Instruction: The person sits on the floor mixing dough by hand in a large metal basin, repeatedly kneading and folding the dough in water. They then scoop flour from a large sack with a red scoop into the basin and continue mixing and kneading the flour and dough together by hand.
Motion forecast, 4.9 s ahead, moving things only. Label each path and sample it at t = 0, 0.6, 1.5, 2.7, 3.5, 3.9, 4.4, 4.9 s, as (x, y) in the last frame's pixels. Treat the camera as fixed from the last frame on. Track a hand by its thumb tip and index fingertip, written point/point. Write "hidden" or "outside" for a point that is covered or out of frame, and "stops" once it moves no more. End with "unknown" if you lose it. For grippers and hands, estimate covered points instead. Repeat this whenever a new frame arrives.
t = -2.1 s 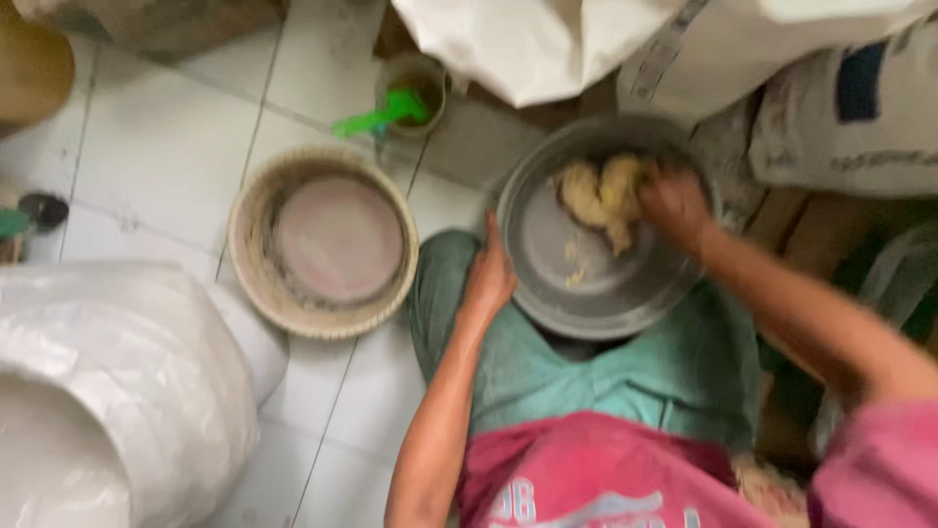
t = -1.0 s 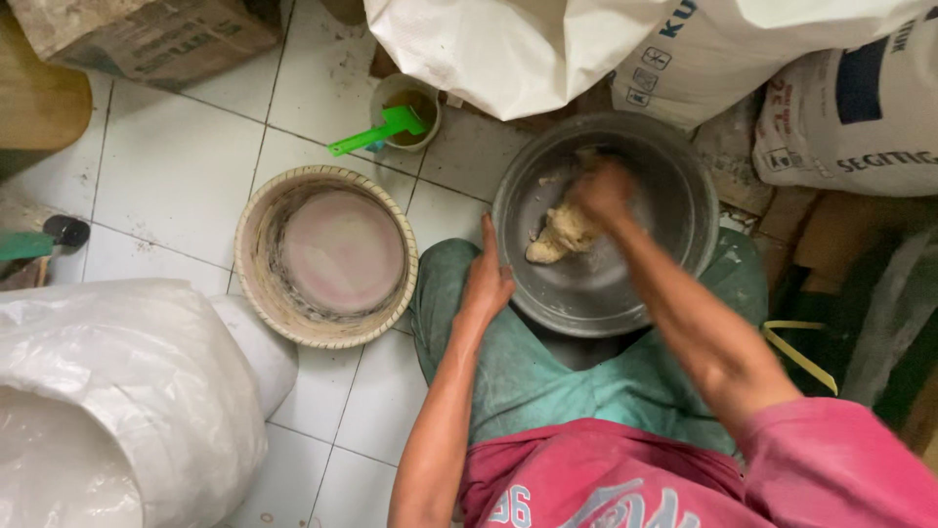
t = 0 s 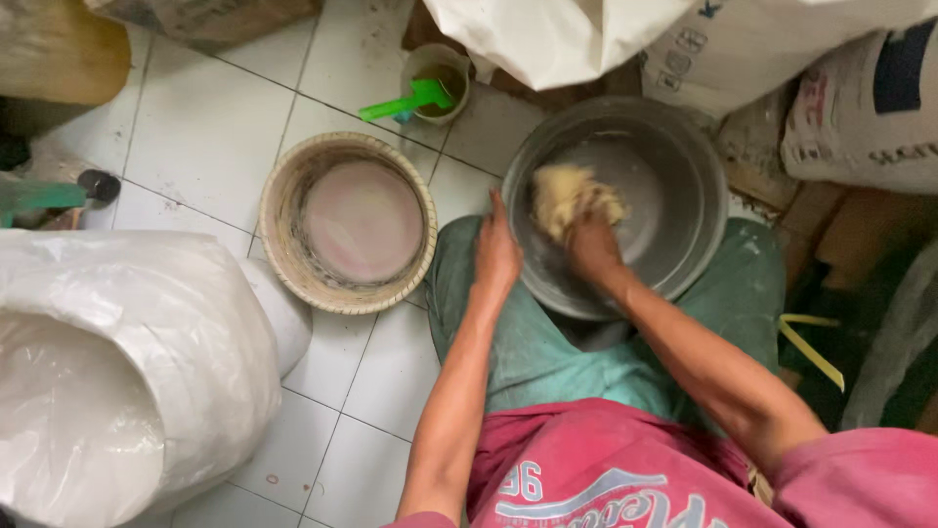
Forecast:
beige plastic basin: (349, 223) (349, 223) (340, 221) (503, 222) (559, 204) (612, 224) (677, 266) (685, 270)
lump of dough: (569, 199) (562, 217) (571, 197) (582, 198) (582, 202) (585, 206) hidden hidden
left hand: (510, 239)/(491, 185) (412, 301)/(404, 297) (385, 286)/(380, 272) (465, 314)/(440, 282) (493, 299)/(432, 241) (513, 298)/(480, 254) (552, 313)/(508, 277) (559, 315)/(511, 275)
right hand: (571, 237)/(575, 213) (571, 236)/(571, 225) (568, 219)/(569, 187) (579, 197)/(570, 194) (588, 211)/(586, 200) (595, 221)/(602, 209) (609, 217)/(601, 211) (604, 216)/(604, 200)

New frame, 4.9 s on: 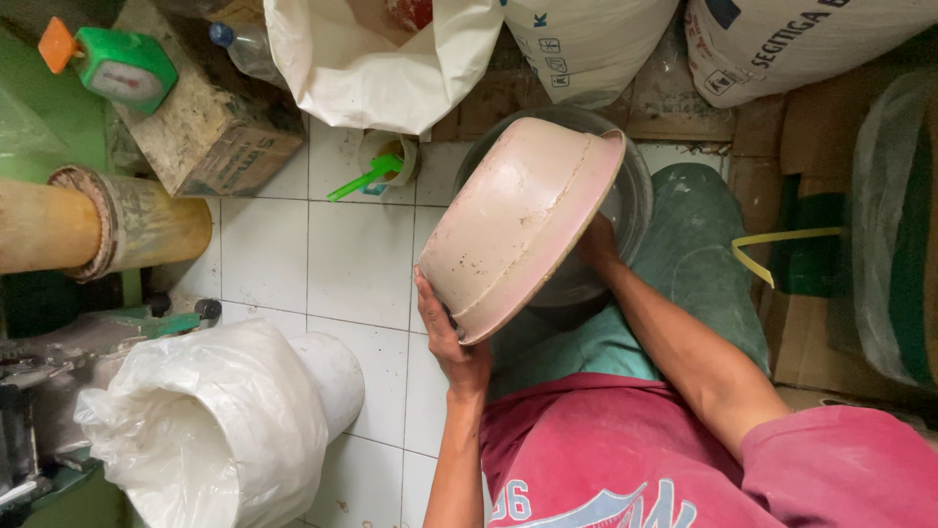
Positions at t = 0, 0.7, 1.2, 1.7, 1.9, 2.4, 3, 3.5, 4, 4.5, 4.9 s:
beige plastic basin: (520, 226) (460, 222) (416, 347) outside outside hidden hidden hidden hidden hidden hidden
lump of dough: hidden hidden (549, 200) (547, 199) (548, 192) (550, 194) (549, 208) (550, 212) (562, 199) (576, 209) (576, 178)
large gray mixing basin: (608, 213) (608, 213) (608, 213) (608, 213) (608, 213) (608, 213) (583, 208) stops
left hand: (483, 299)/(416, 276) (476, 314)/(468, 294) (454, 431)/(460, 418) outside outside (428, 358)/(412, 347) (468, 242)/(452, 214) stops
right hand: (561, 210)/(560, 197) (555, 221)/(565, 209) (566, 214)/(567, 213) (561, 211)/(566, 211) (567, 210)/(573, 211) (580, 248)/(553, 205) (576, 171)/(578, 159) (548, 139)/(553, 138) (543, 248)/(519, 209) (581, 228)/(567, 197) (563, 181)/(561, 150)

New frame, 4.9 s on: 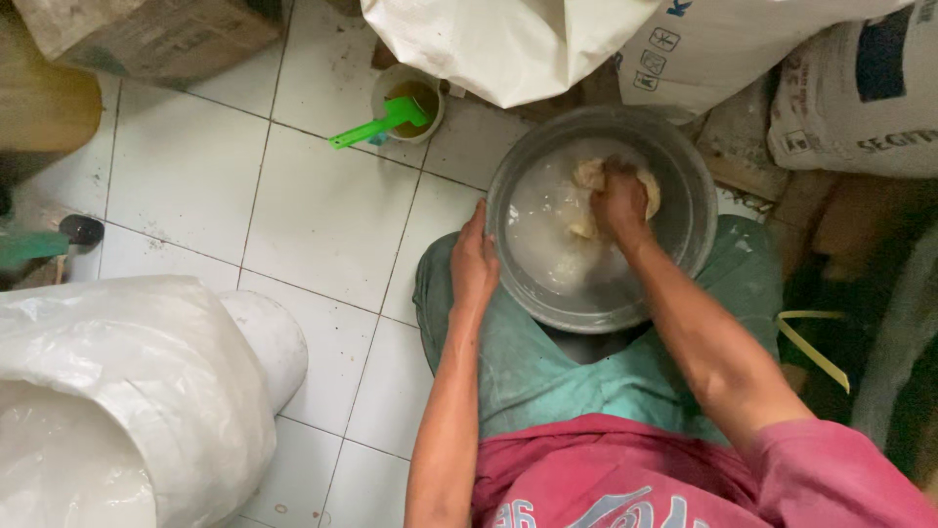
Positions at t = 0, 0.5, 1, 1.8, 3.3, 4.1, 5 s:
lump of dough: (610, 191) (582, 186) (567, 235) (596, 188) (587, 203) (566, 226) (567, 200)
large gray mixing basin: (601, 219) (607, 217) (597, 208) (602, 216) (599, 208) (603, 199) (603, 207)
right hand: (595, 189)/(603, 155) (542, 201)/(546, 170) (567, 269)/(544, 245) (560, 195)/(579, 155) (595, 261)/(595, 220) (571, 205)/(565, 202) (558, 208)/(590, 162)

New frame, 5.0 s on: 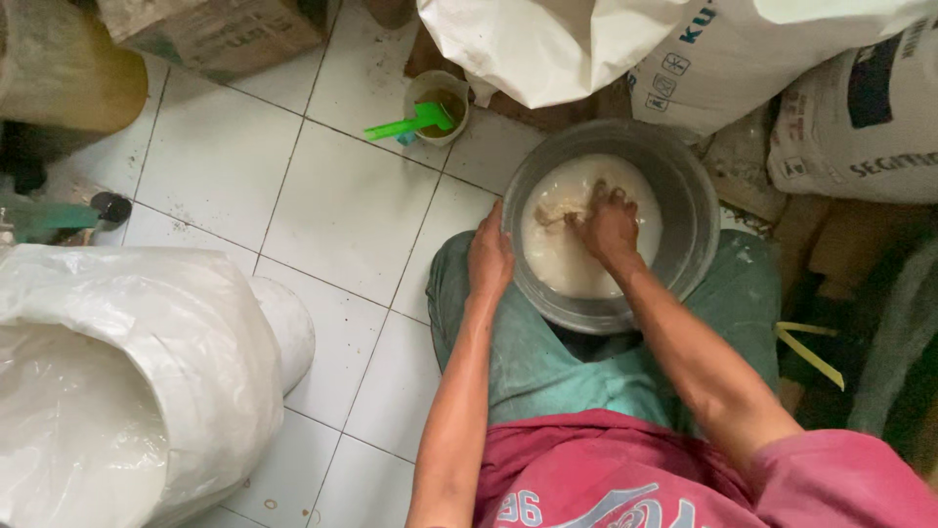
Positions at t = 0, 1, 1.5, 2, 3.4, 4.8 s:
lump of dough: (577, 214) (600, 249) (629, 216) (598, 219) (595, 225) (579, 239)
right hand: (568, 221)/(601, 179) (609, 245)/(601, 220) (575, 198)/(577, 167) (575, 269)/(553, 242) (584, 274)/(575, 256) (597, 254)/(585, 234)

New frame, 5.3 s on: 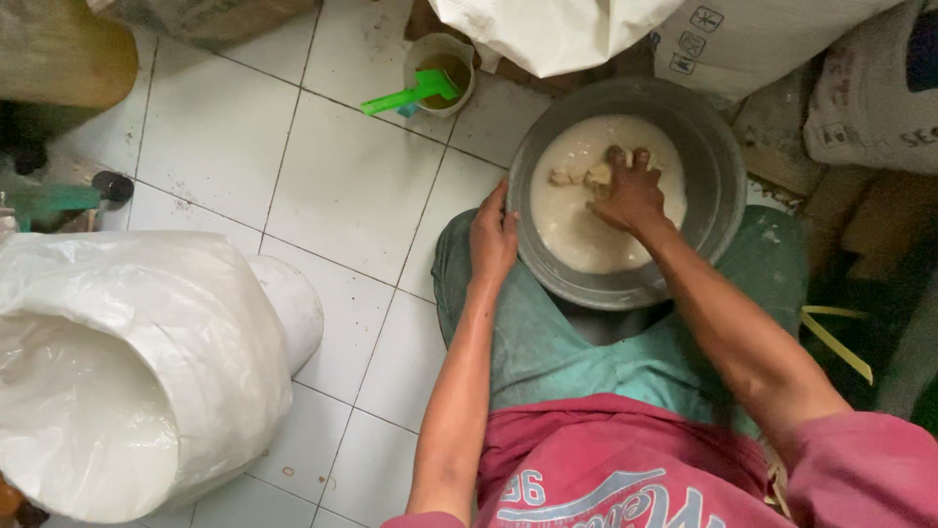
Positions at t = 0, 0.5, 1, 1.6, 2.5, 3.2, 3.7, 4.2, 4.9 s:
lump of dough: (594, 176) (583, 179) (596, 206) (591, 185) (598, 176) (589, 202) (606, 197) (590, 198) (606, 191)
right hand: (588, 199)/(613, 148) (552, 214)/(560, 167) (595, 234)/(585, 208) (598, 185)/(600, 171) (620, 209)/(592, 166) (603, 230)/(599, 195) (618, 238)/(587, 186) (583, 218)/(559, 200) (617, 198)/(601, 171)

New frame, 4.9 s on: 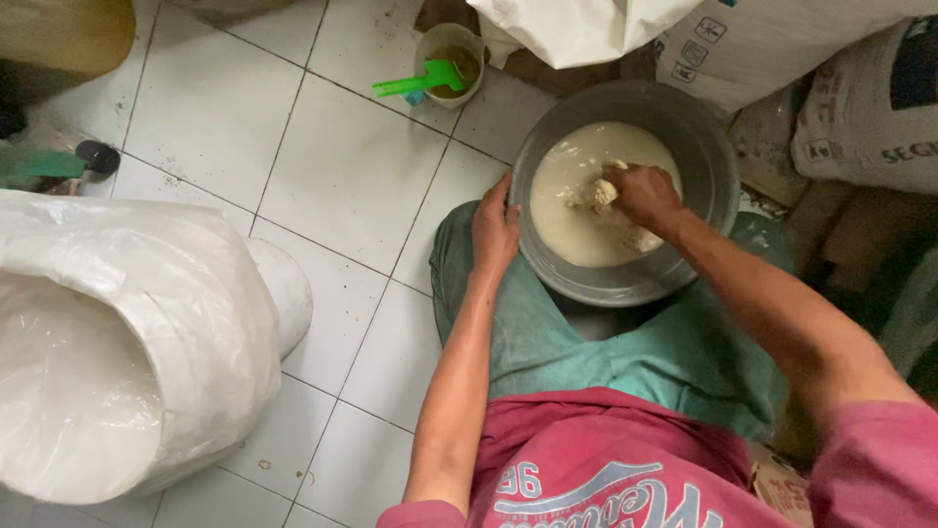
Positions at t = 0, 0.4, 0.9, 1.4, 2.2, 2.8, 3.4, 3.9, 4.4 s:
lump of dough: (602, 194) (619, 196) (605, 195) (587, 196) (612, 196) (585, 205) (582, 202) (600, 197) (602, 187)
right hand: (613, 201)/(599, 174) (640, 240)/(617, 198) (622, 211)/(585, 186) (598, 208)/(586, 170) (624, 234)/(586, 195) (595, 222)/(568, 200) (604, 206)/(591, 186) (595, 225)/(606, 189) (631, 224)/(580, 197)

